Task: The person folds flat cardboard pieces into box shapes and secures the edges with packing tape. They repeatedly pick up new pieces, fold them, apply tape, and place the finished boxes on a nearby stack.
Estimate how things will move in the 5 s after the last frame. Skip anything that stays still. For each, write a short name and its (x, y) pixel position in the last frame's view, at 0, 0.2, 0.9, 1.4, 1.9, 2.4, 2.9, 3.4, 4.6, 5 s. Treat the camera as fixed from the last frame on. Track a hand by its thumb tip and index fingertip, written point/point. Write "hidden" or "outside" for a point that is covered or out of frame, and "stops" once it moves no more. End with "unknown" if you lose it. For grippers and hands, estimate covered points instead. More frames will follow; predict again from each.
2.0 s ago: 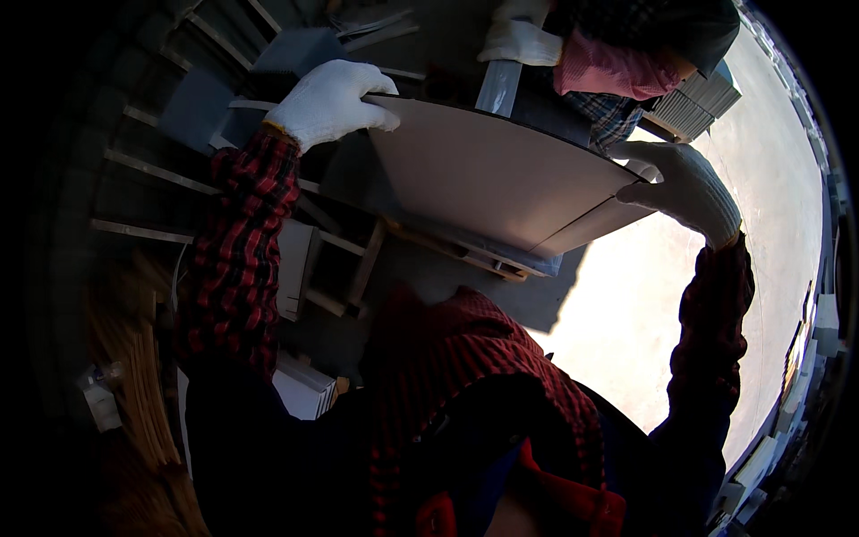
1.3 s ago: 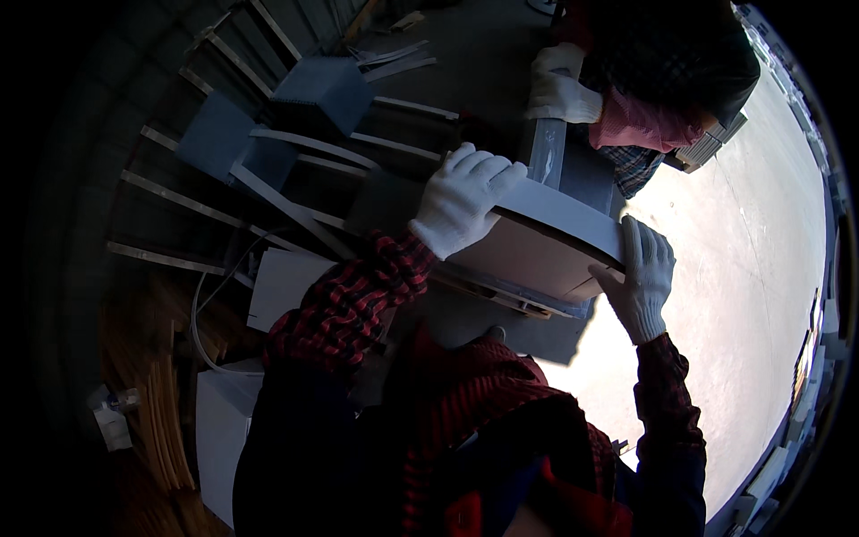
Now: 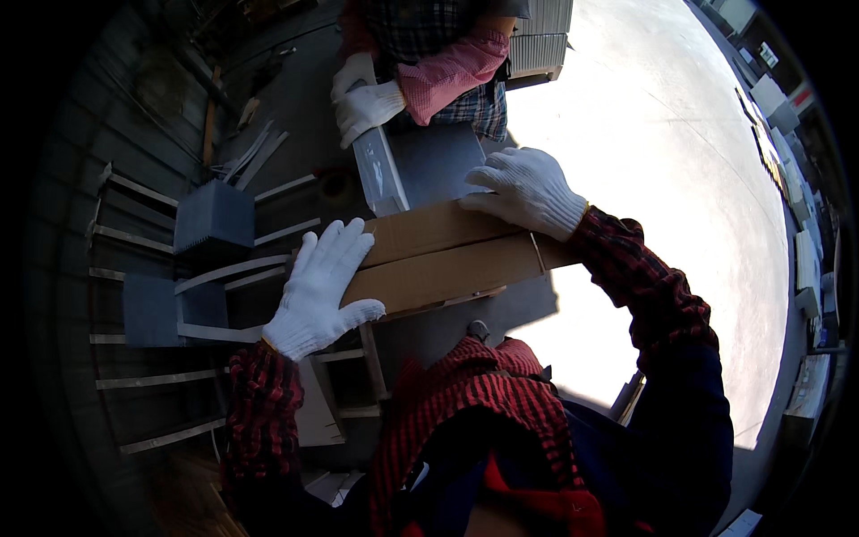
white cardboard box: (443, 258) (435, 257) (454, 238) (453, 234) (441, 242) (461, 248) (497, 258) (632, 221) (527, 163) (484, 200)
left hand: (381, 311)/(361, 238) (381, 311)/(363, 238) (373, 284)/(343, 252) (387, 280)/(379, 269) (414, 308)/(403, 282) (450, 319)/(452, 294) (513, 287)/(509, 260) (606, 233)/(595, 193) (372, 80)/(389, 83) (366, 109)/(376, 100)
right hand: (471, 213)/(478, 189) (497, 274)/(490, 215) (551, 211)/(549, 177) (490, 214)/(487, 199) (451, 207)/(453, 184) (447, 197)/(441, 177) (513, 221)/(555, 175) (663, 321)/(649, 312) (476, 298)/(493, 288) (419, 282)/(438, 275)

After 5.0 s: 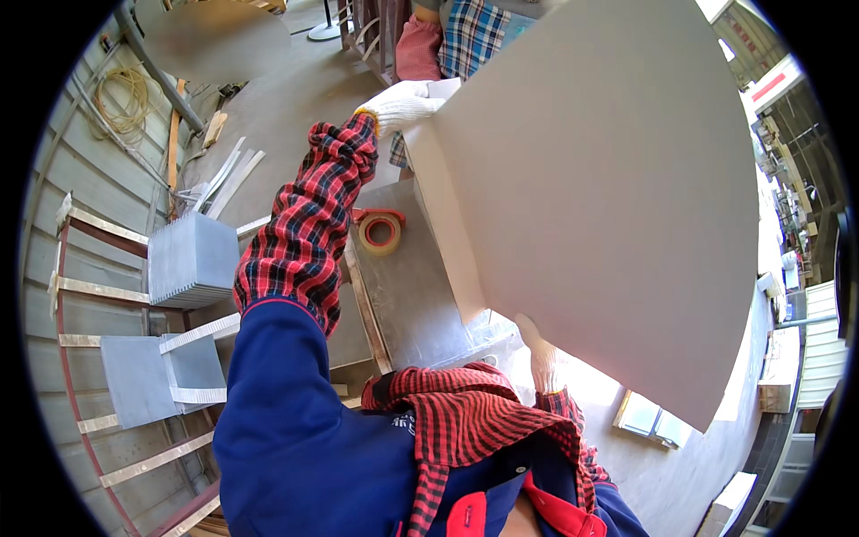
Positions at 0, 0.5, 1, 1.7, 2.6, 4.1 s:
white cardboard box: (591, 215) (547, 197) (480, 189) (450, 233) (451, 225) (432, 225)
left hand: (433, 103)/(434, 94) (397, 119)/(404, 115) outside (438, 144)/(438, 150) (432, 148)/(378, 128) (440, 301)/(450, 298)
right hand: (512, 310)/(526, 299) (482, 305)/(492, 298) (478, 297)/(509, 268) (485, 313)/(497, 291) (504, 285)/(504, 235) (473, 279)/(461, 241)

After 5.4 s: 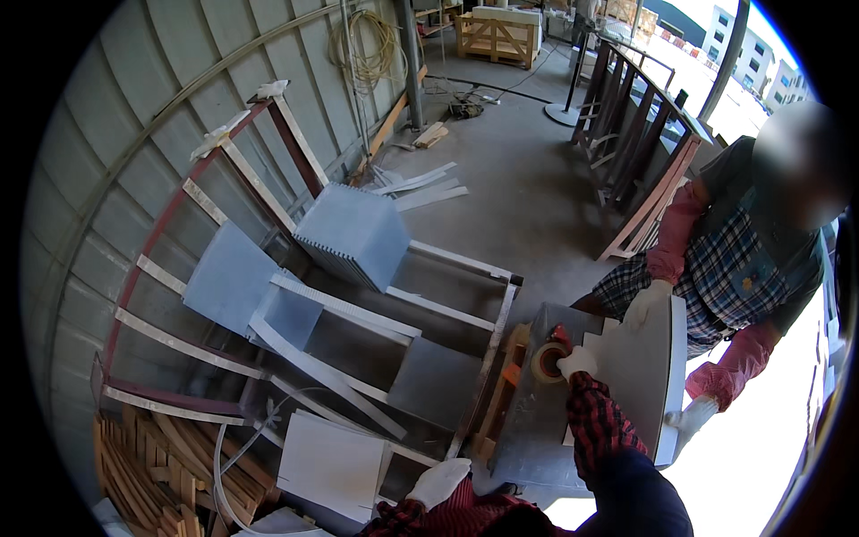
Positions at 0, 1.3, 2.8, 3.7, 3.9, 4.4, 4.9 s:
red packing tape dispenser: (553, 358) outside (694, 373) (693, 373) (699, 370) (698, 374) (701, 364)
left hand: (466, 467)/(469, 462) (653, 519)/(654, 525) (626, 291)/(629, 281) (670, 265)/(667, 261) (665, 218)/(659, 211) (683, 279)/(688, 267) (732, 252)/(736, 252)
right hand: (559, 362)/(572, 353) outside/(684, 514) (677, 397)/(691, 370) (681, 392)/(693, 366) (685, 392)/(704, 363) (680, 404)/(700, 370) (680, 392)/(704, 360)

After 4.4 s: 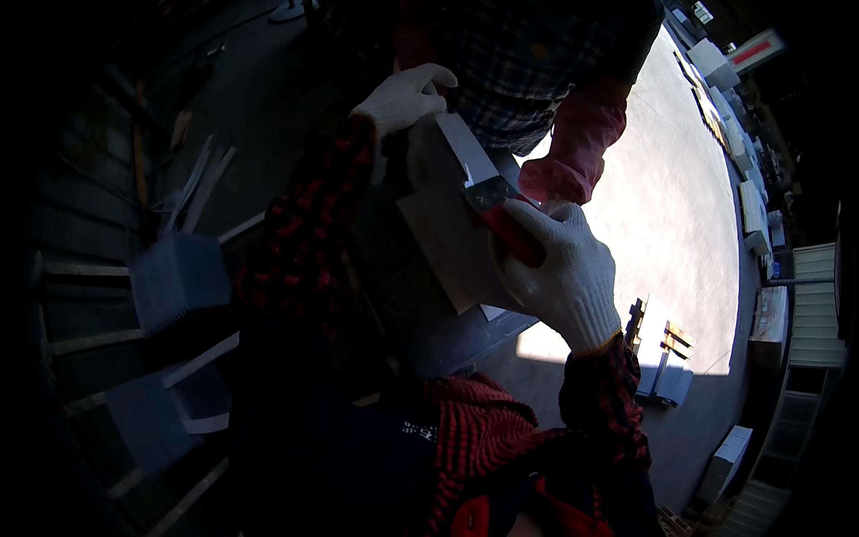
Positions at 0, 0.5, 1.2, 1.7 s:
red packing tape dispenser: (507, 226) (502, 210) (474, 191) (488, 187)
left hand: (444, 103)/(447, 85) (480, 42)/(488, 39) (422, 113)/(422, 102) (424, 156)/(411, 137)
right hand: (515, 258)/(518, 205) (505, 245)/(516, 190) (484, 220)/(486, 168) (497, 218)/(495, 168)

